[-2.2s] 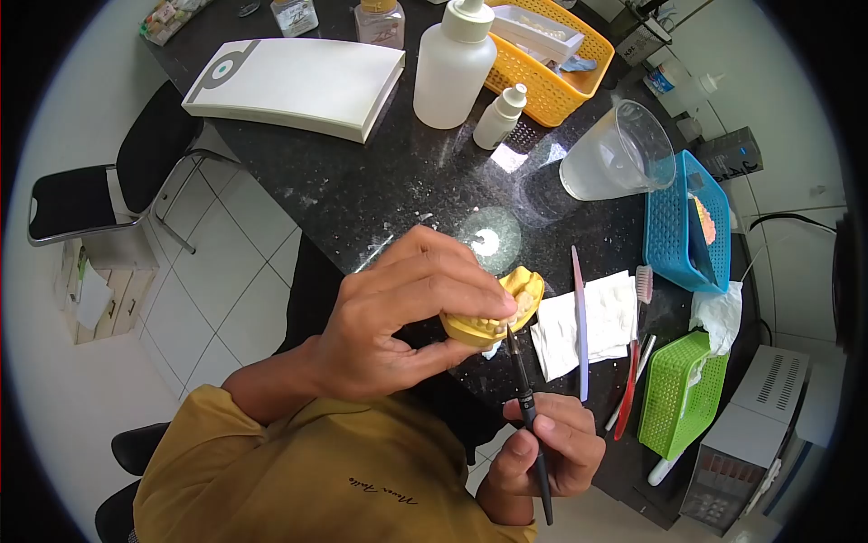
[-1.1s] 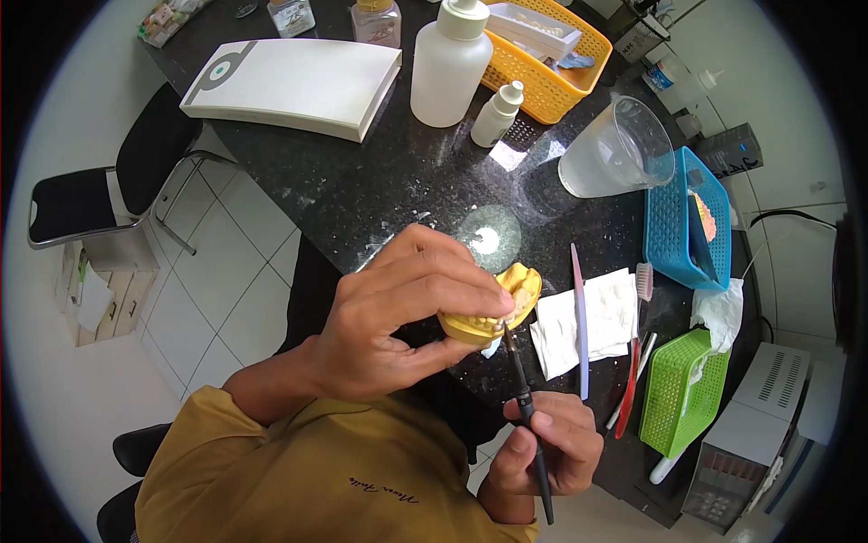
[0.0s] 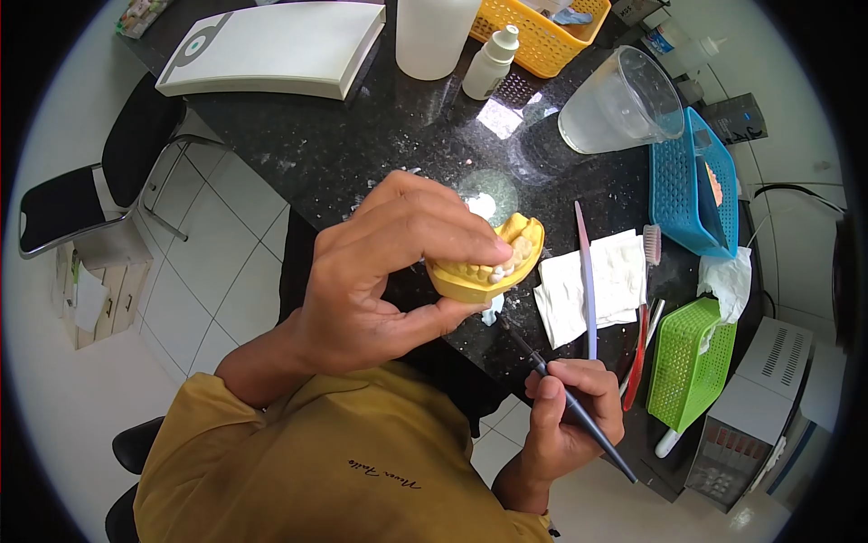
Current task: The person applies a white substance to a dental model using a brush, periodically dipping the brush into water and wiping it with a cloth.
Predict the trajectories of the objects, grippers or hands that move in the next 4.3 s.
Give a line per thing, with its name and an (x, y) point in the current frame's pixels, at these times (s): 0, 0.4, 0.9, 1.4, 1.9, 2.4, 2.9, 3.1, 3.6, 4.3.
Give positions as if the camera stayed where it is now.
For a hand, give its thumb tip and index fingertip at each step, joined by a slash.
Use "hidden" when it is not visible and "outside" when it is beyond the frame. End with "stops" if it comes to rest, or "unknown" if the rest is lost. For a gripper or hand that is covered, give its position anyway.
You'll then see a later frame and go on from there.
black-handled fine brush: (566, 396) (567, 409) (542, 391) (542, 390) (541, 392) (538, 390) (537, 391) (583, 406) (561, 400) (566, 402)
right hand: (542, 371)/(555, 365) (539, 424)/(575, 404) (518, 396)/(551, 386) (517, 396)/(549, 385) (517, 397)/(548, 386) (511, 396)/(543, 387) (515, 402)/(546, 389) (558, 446)/(594, 401) (546, 375)/(557, 374) (549, 420)/(575, 396)

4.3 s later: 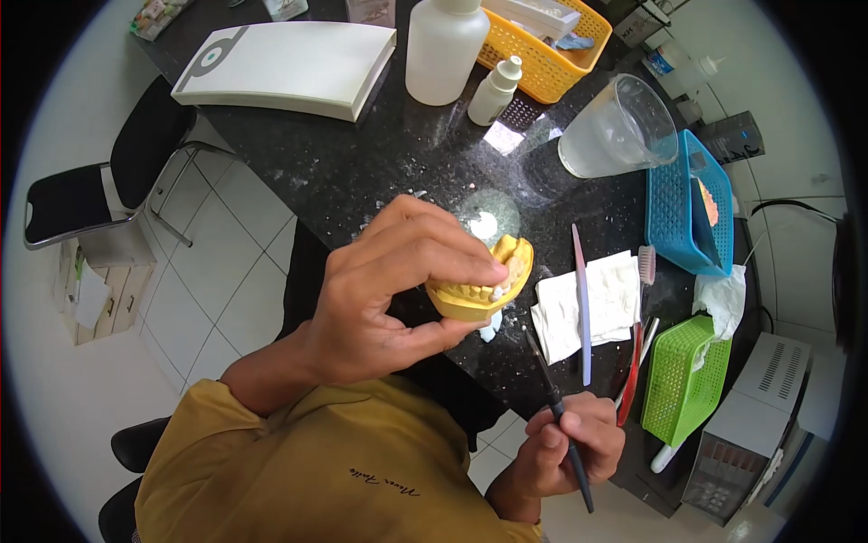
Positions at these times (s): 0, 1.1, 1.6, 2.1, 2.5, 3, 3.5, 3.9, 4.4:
black-handled fine brush: (559, 414) (529, 401) stops
right hand: (542, 430)/(568, 409) (505, 408)/(535, 397) stops

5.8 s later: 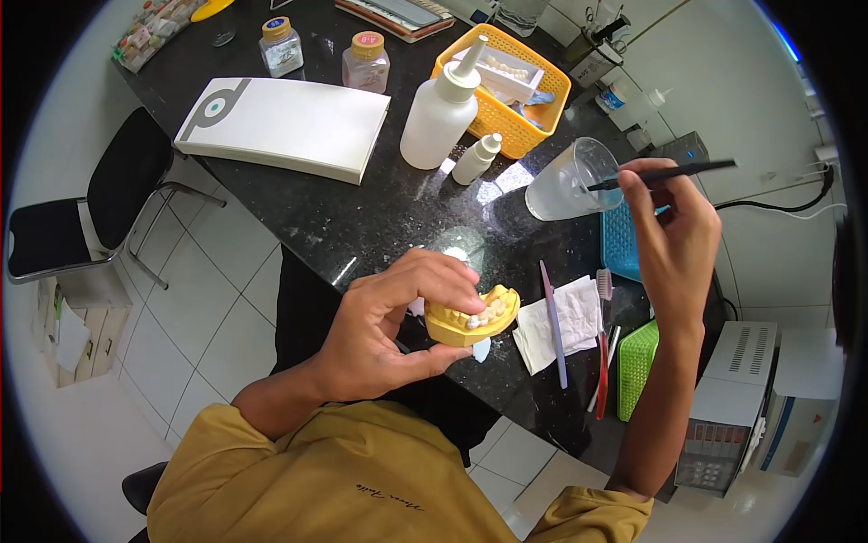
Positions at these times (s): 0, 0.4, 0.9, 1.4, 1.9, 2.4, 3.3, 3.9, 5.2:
black-handled fine brush: (656, 175) (651, 394) (613, 419) (547, 413) (543, 412) (516, 402) stops
right hand: (634, 172)/(638, 175) (637, 367)/(645, 360) (604, 409)/(608, 394) (533, 396)/(540, 393) (525, 395)/(533, 391) (499, 416)/(526, 403) (494, 415)/(519, 401) stops

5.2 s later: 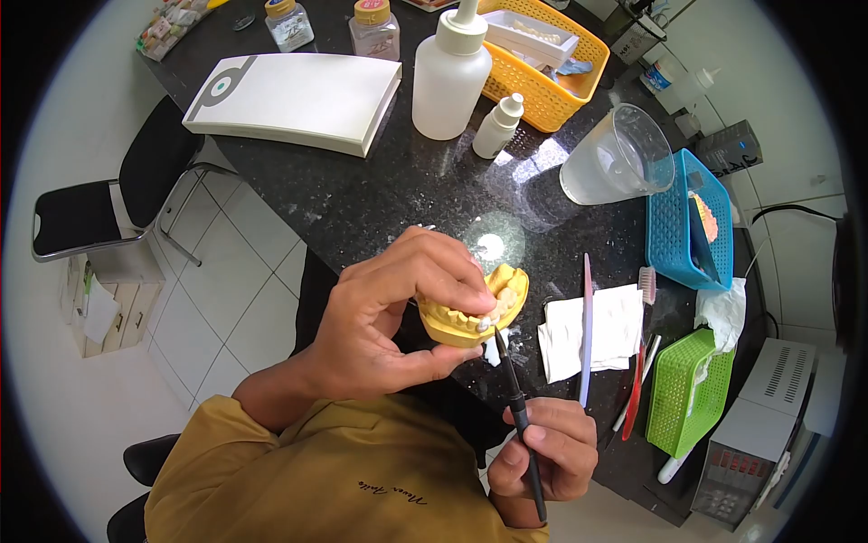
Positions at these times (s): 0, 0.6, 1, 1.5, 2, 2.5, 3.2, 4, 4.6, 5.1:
yellow dental model: (475, 314) (469, 313) (467, 311) (465, 310) (465, 308) (467, 307) (480, 312) (472, 314) (482, 316) (571, 369)
black-handled fine brush: (521, 422) (516, 419) (510, 419) (512, 421) (506, 415) (506, 414) (513, 418) (508, 423) (680, 448) (759, 353)
right hand: (493, 430)/(526, 424) (490, 428)/(521, 424) (485, 425)/(510, 423) (484, 429)/(511, 426) (481, 420)/(506, 418) (485, 422)/(508, 421) (487, 424)/(518, 423) (484, 427)/(512, 426) (638, 426)/(650, 406) (760, 312)/(761, 324)

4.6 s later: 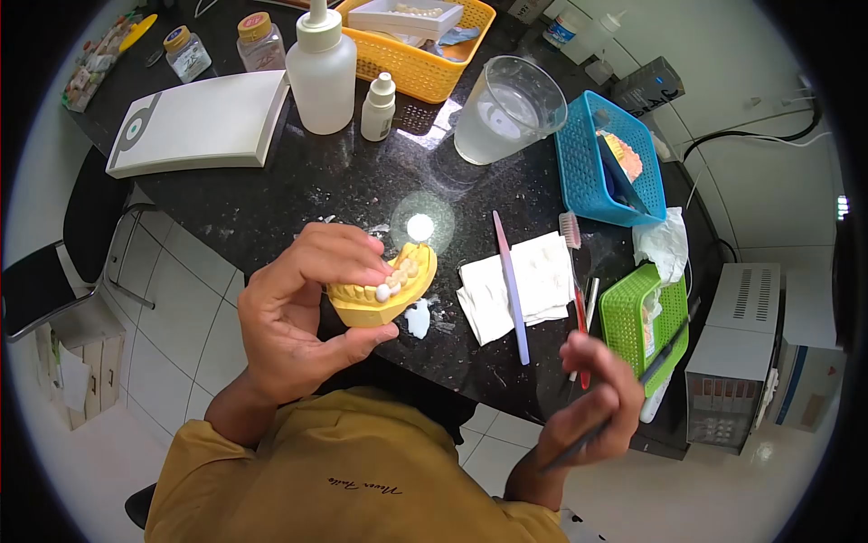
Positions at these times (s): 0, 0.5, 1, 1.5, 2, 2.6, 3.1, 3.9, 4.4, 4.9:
yellow dental model: (381, 291) (479, 325) (496, 374) (479, 379) (465, 367) (479, 348) (362, 269) (364, 271) (368, 277) (363, 282)
black-handled fine brush: (635, 387) (712, 277) (677, 386) (614, 430) (587, 414) (705, 360) (510, 403) (505, 388) (472, 386) (433, 382)
crumpled white tissue: (660, 244) (664, 245) (625, 294) (531, 336) (501, 319) (613, 277) (573, 268) stops
left hand: (395, 330)/(377, 280) (476, 368)/(478, 317) (503, 414)/(512, 361) (496, 414)/(501, 364) (488, 399)/(483, 352) (478, 390)/(489, 341) (376, 317)/(355, 255) (377, 319)/(356, 256) (379, 322)/(358, 271) (382, 313)/(359, 277)
right hand: (581, 372)/(589, 349) (702, 235)/(707, 248) (626, 337)/(644, 338) (544, 399)/(550, 390) (512, 383)/(517, 363) (700, 296)/(699, 283) (496, 385)/(502, 357) (477, 365)/(487, 360) (451, 405)/(472, 378) (413, 392)/(439, 380)

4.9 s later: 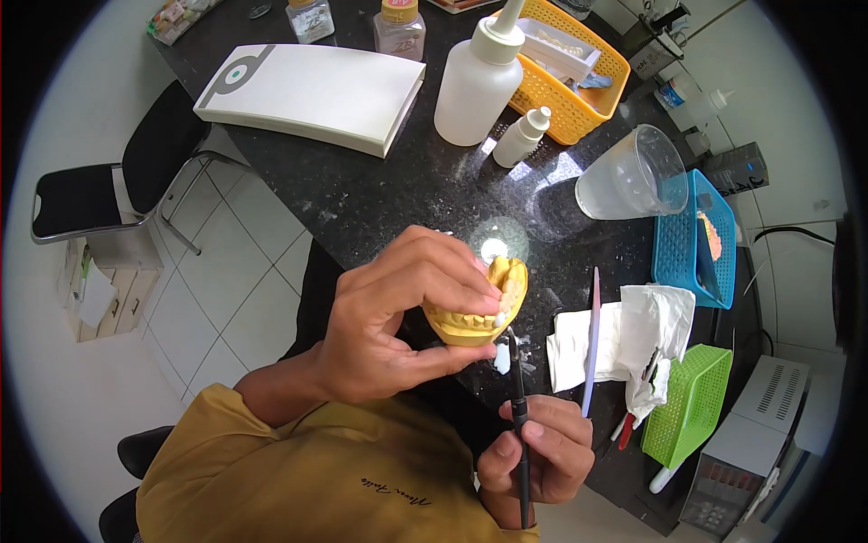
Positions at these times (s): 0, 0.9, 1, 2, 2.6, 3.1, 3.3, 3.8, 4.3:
right hand: (496, 428)/(528, 423) (487, 418)/(518, 415) (488, 418)/(517, 415) (487, 420)/(519, 417) (484, 417)/(515, 416) (480, 413)/(510, 415) (482, 413)/(512, 414) stops

